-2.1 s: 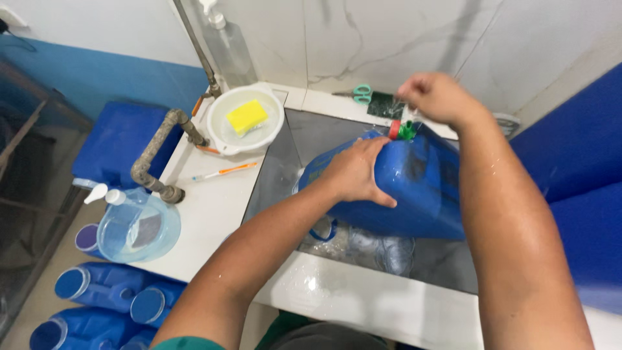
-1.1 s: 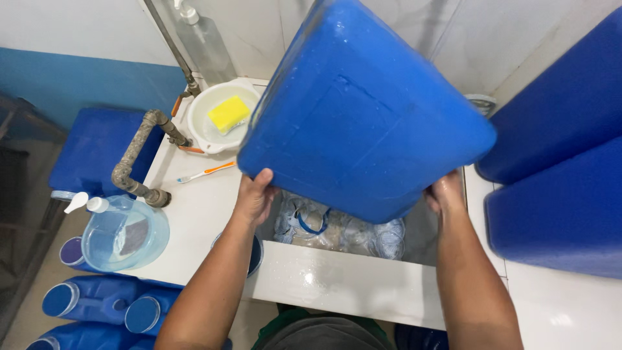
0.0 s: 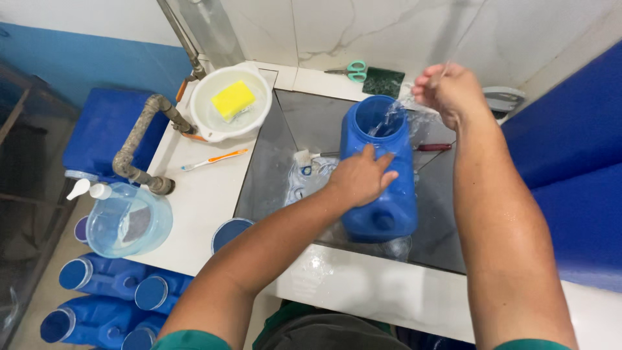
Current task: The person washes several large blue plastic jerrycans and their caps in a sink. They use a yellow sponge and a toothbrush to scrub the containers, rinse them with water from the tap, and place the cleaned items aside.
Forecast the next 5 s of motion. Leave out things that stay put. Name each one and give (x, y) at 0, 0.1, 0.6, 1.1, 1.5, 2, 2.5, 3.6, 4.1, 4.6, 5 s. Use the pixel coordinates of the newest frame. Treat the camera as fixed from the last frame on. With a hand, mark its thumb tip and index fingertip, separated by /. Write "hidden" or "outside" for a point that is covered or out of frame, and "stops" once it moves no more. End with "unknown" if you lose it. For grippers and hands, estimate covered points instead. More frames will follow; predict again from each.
large blue plastic jerrycan: (381, 175) (386, 180) (371, 168) (359, 169) (363, 179) (385, 183) (383, 179) (391, 40) (414, 82) (378, 132) (398, 165)
left hand: (393, 181)/(390, 161) (402, 178)/(398, 161) (392, 134)/(376, 126) (364, 137)/(354, 126) (387, 169)/(374, 152) (389, 175)/(389, 149) (395, 197)/(387, 161) (142, 118)/(212, 103) (284, 173)/(246, 80) (333, 160)/(288, 79) (406, 175)/(388, 101)
right hand: (420, 93)/(417, 82) (414, 96)/(408, 90) (416, 84)/(415, 75) (404, 94)/(407, 94) (397, 115)/(409, 120) (405, 97)/(421, 115) (390, 117)/(399, 122) outside (375, 140)/(355, 140) (480, 145)/(477, 156) (437, 48)/(431, 40)

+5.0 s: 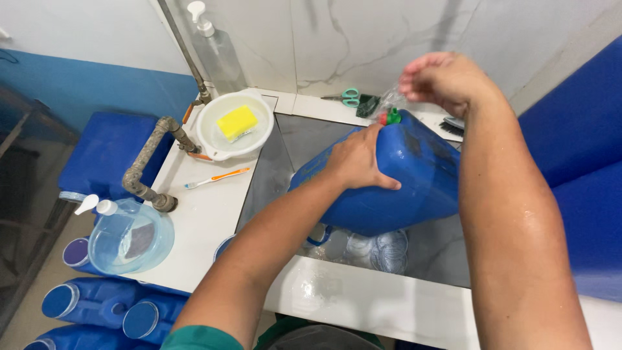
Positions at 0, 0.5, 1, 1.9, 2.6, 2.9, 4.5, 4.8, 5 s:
large blue plastic jerrycan: (389, 180) (394, 167) (348, 131) (376, 135) (375, 134) (535, 347) outside outside hidden
round blue jerrycan cap: (224, 247) (224, 247) (224, 247) (224, 247) (224, 247) (224, 247) (224, 247) (224, 247) (288, 241)
left hand: (396, 188)/(378, 123) (384, 163)/(353, 104) (288, 138)/(251, 90) (242, 136)/(217, 36) (226, 143)/(233, 65) (319, 260)/(348, 237) outside/(501, 335) (273, 309)/(269, 237) (291, 273)/(283, 212)
right hand: (417, 79)/(412, 73) (428, 78)/(422, 77) (456, 188)/(453, 177) (383, 199)/(381, 194) (453, 221)/(452, 207) outside unknown

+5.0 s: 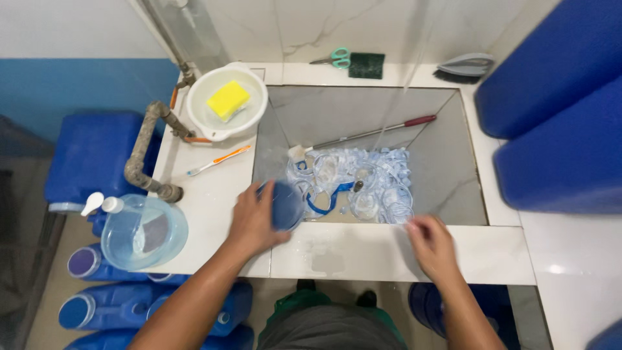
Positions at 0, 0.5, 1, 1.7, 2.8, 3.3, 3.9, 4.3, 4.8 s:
round blue jerrycan cap: (282, 205) (377, 85) (409, 87) (393, 72) (396, 73) (394, 73) (372, 76) (388, 70) (379, 87)
left hand: (291, 237)/(272, 178) (353, 161)/(319, 129) (414, 59)/(390, 68) (391, 53)/(393, 67) (413, 67)/(408, 79) (405, 82)/(401, 82) (368, 111)/(375, 97) (382, 71)/(382, 76) (379, 87)/(380, 89)
right hand: (416, 232)/(416, 226) (395, 65)/(395, 67) (426, 101)/(429, 91) (397, 101)/(413, 93) (421, 85)/(429, 83) (402, 87)/(403, 92) (391, 79)/(392, 82) (393, 105)/(403, 91) (389, 109)/(398, 98)

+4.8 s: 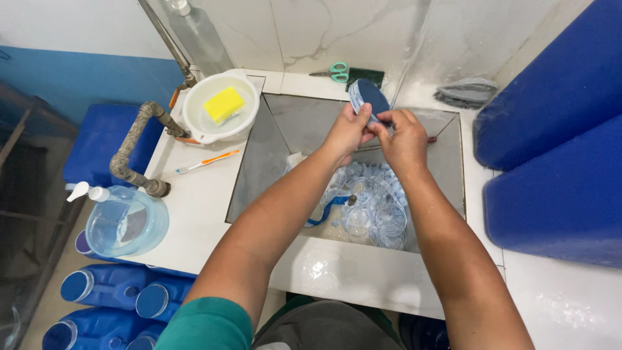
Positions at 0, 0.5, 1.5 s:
round blue jerrycan cap: (369, 103) (349, 105) (343, 94)
left hand: (367, 103)/(371, 105) (353, 117)/(351, 119) (330, 102)/(330, 95)
right hand: (372, 126)/(382, 116) (355, 132)/(363, 131) (370, 100)/(369, 87)

